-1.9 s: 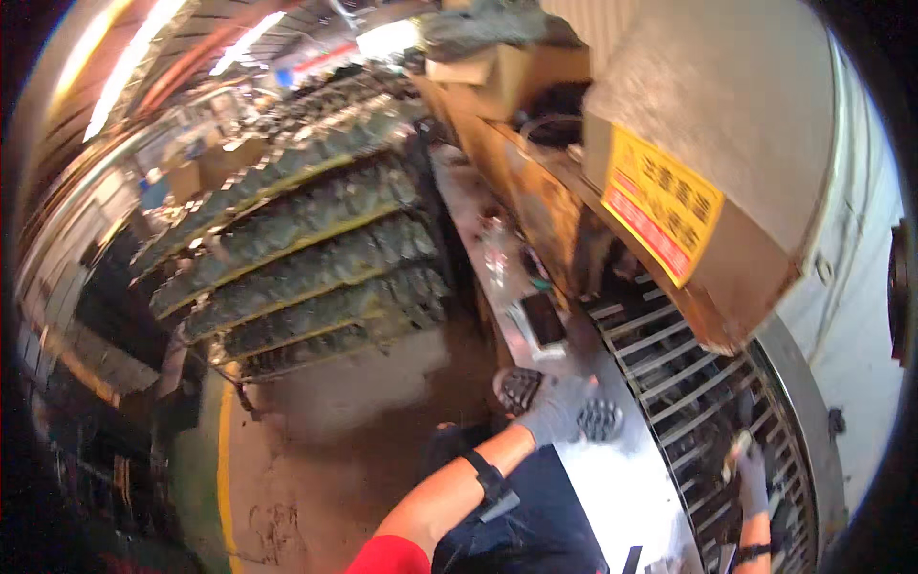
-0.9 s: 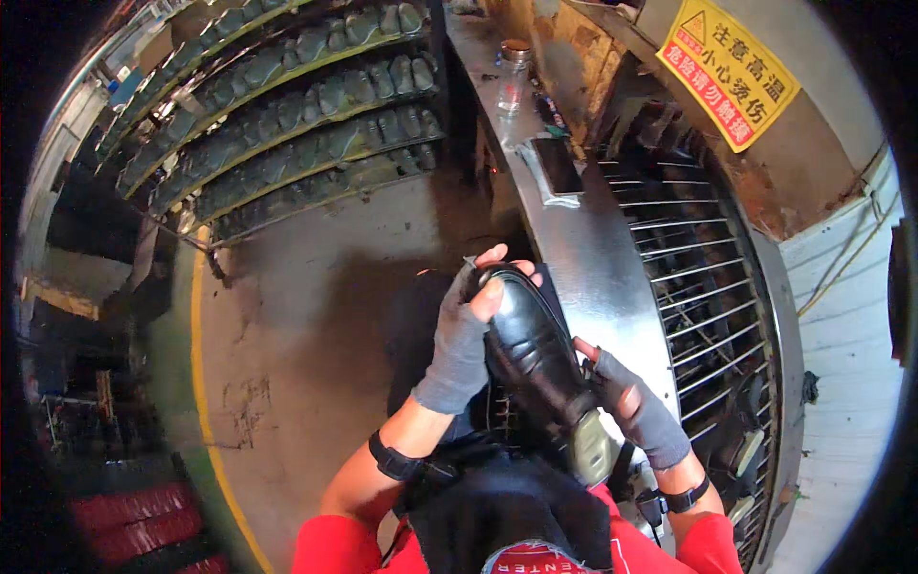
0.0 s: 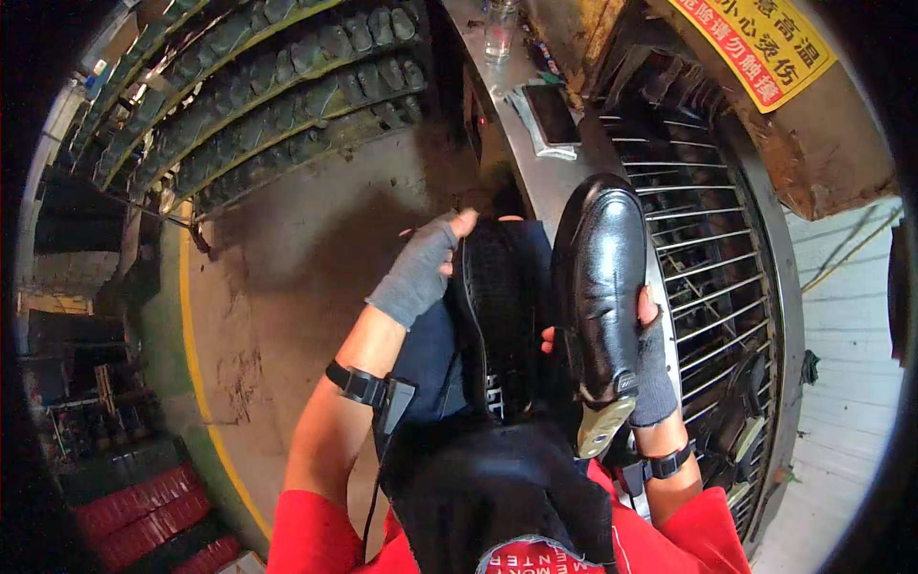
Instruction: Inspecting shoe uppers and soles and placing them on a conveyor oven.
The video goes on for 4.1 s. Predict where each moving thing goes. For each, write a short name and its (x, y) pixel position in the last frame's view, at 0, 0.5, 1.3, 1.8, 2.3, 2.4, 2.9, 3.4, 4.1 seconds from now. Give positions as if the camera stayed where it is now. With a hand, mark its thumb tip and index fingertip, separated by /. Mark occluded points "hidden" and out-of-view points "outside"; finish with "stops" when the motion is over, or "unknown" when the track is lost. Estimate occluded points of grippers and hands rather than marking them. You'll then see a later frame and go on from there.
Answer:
black rubber sole: (498, 319) (477, 252) (470, 304) (454, 285) (499, 315) (518, 295) (541, 286) (534, 323) (504, 323)
black leather shoe upper on last: (602, 301) (563, 304) (528, 332) (431, 380) (456, 380) (488, 360) (587, 384) (589, 361) (541, 317)
left hand: (474, 224)/(491, 226) (421, 174)/(482, 164) (446, 210)/(518, 193) (345, 364)/(354, 215) (418, 354)/(490, 278) (472, 349)/(510, 261) (586, 350)/(546, 231) (561, 360)/(495, 261) (474, 385)/(511, 368)
right hand: (659, 283)/(568, 295) (627, 287)/(531, 300) (585, 307)/(520, 312) (502, 338)/(522, 355) (545, 374)/(525, 319) (575, 334)/(572, 262) (622, 365)/(602, 242) (631, 354)/(603, 333) (554, 288)/(538, 244)

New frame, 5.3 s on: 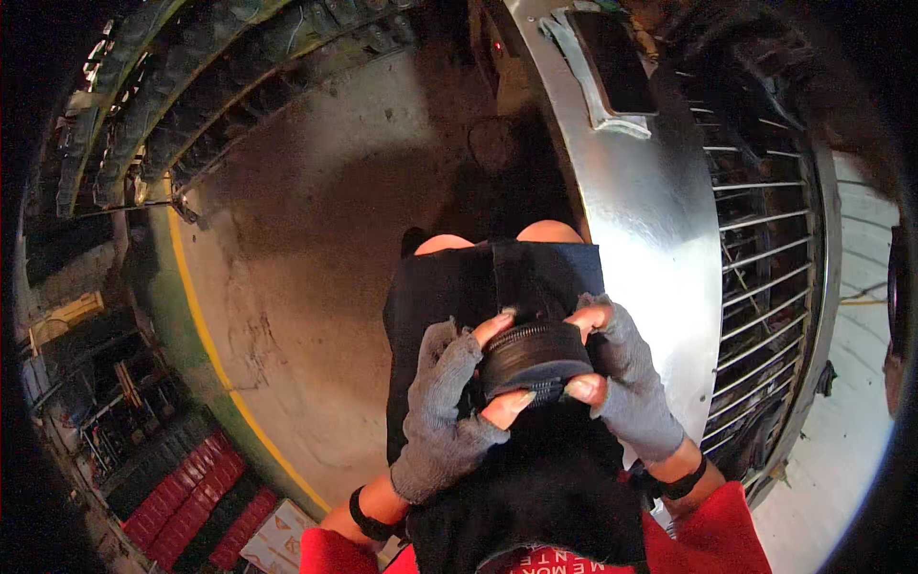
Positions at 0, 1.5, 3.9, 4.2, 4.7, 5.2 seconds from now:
black rubber sole: (535, 366) (536, 436) (740, 419) stops
black leather shoe upper on last: (534, 304) (614, 501) (765, 441) stops
left hand: (527, 395)/(504, 317) (579, 417)/(598, 342) (496, 343)/(506, 326) (665, 413)/(667, 398) (674, 411)/(665, 400) (675, 379)/(667, 368)
right hand: (561, 389)/(572, 328) (636, 418)/(599, 398) (694, 222)/(681, 227) (683, 213)/(672, 231) (634, 216)/(638, 219) (591, 232)/(607, 211)

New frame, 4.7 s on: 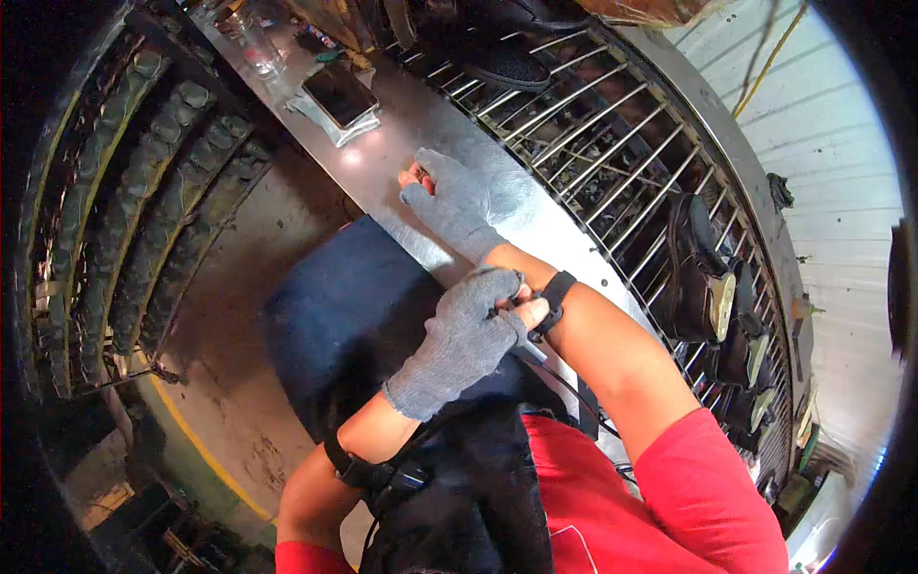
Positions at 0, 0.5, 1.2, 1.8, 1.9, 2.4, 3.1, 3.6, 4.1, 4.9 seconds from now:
left hand: (536, 305)/(524, 302) (510, 276)/(504, 273) (355, 466)/(361, 471) (309, 398)/(318, 398) (310, 402)/(319, 402) (309, 413)/(319, 411) (296, 417)/(306, 414) (305, 445)/(314, 441) (334, 467)/(342, 463) (254, 395)/(245, 391)
right hand: (406, 182)/(419, 182) (385, 215)/(388, 194) (400, 202)/(394, 175) (409, 203)/(418, 190) (409, 203)/(418, 191) (408, 201)/(414, 189) (410, 207)/(409, 190) (406, 211)/(407, 197) (403, 209)/(411, 196) (405, 196)/(421, 184)

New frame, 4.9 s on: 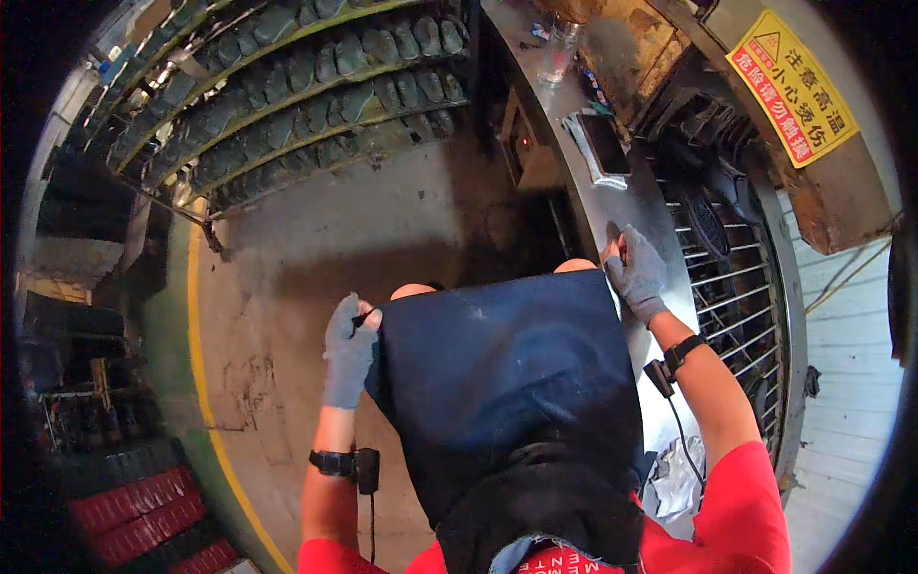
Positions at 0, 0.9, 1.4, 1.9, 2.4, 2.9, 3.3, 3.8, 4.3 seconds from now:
left hand: (376, 314)/(366, 304) (543, 313)/(550, 319) (518, 349)/(514, 347) (537, 354)/(525, 347) (544, 350)/(536, 346) (540, 343)/(533, 337) (538, 344)/(534, 335) (544, 350)/(537, 341) (538, 353)/(527, 349)
right hand: (612, 247)/(625, 246) (602, 250)/(607, 239) (601, 251)/(605, 238) (602, 253)/(603, 242) (612, 257)/(622, 247) (625, 266)/(638, 239) (624, 265)/(637, 240) (622, 265)/(635, 240) (642, 255)/(655, 232)

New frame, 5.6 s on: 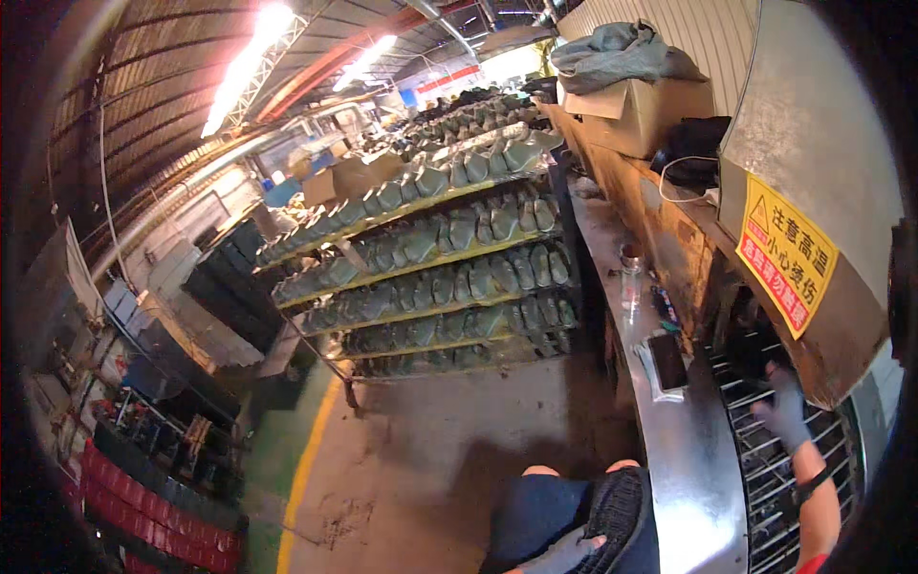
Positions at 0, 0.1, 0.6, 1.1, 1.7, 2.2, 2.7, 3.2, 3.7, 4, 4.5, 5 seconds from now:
black rubber sole: (614, 519) (621, 517) (606, 530) (607, 531) (574, 568) (599, 537) (590, 521) (567, 511) (561, 525) (589, 493) (584, 534) (622, 514)
black leather shoe upper on last: hidden hidden (797, 414) (800, 446) (613, 530) (666, 523) (681, 522) (582, 533) (566, 543) (556, 532) (575, 543) (636, 552)
left hand: (608, 537)/(613, 530) (609, 538)/(612, 533) (604, 539)/(609, 532) (601, 535)/(606, 525) (617, 470)/(620, 441) (624, 479)/(627, 459) (564, 448)/(606, 436) (556, 458)/(599, 442) (547, 488)/(591, 462) (539, 544)/(541, 457) (501, 538)/(563, 502) (644, 559)/(653, 486)
right hand: (758, 413)/(772, 379) (776, 397)/(789, 368) (804, 444)/(796, 425) (802, 453)/(803, 454) (665, 556)/(659, 530) (701, 514)/(672, 516) (731, 506)/(669, 520) (640, 528)/(602, 533) (634, 534)/(595, 545) (594, 540)/(580, 567) (609, 566)/(606, 542) (631, 543)/(635, 492)

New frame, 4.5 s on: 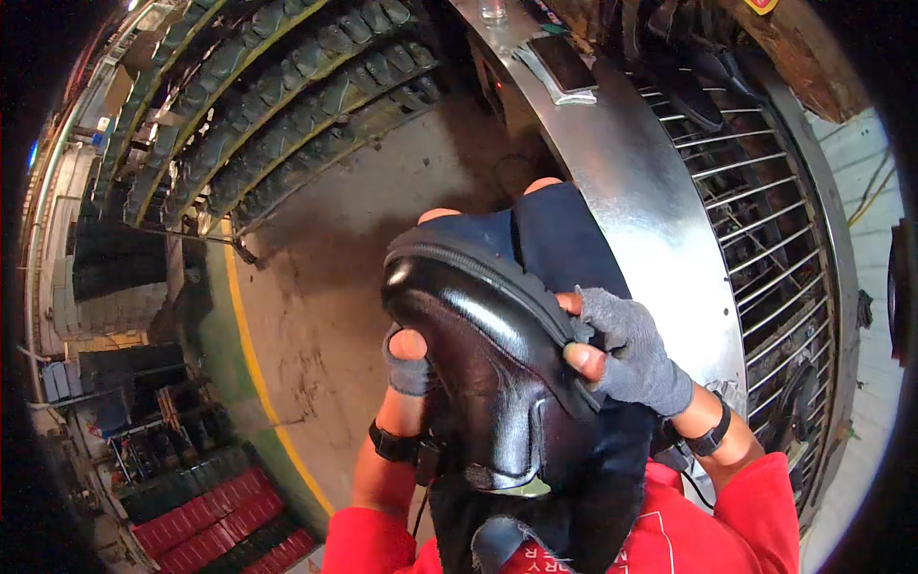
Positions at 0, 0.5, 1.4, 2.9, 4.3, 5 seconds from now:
black rubber sole: (524, 298) (566, 260) (562, 202) (559, 315) (556, 317) hidden
black leather shoe upper on last: (485, 366) (617, 364) (619, 254) (531, 223) (610, 313) (810, 323)
left hand: (392, 352)/(471, 260) (638, 340)/(605, 204) (611, 323)/(544, 195) (536, 270)/(510, 224) (568, 243)/(547, 176) (540, 291)/(537, 287)
right hand: (576, 348)/(558, 308) (607, 314)/(582, 213) (646, 398)/(641, 264) (564, 262)/(565, 229) (657, 300)/(611, 294) (728, 270)/(758, 227)

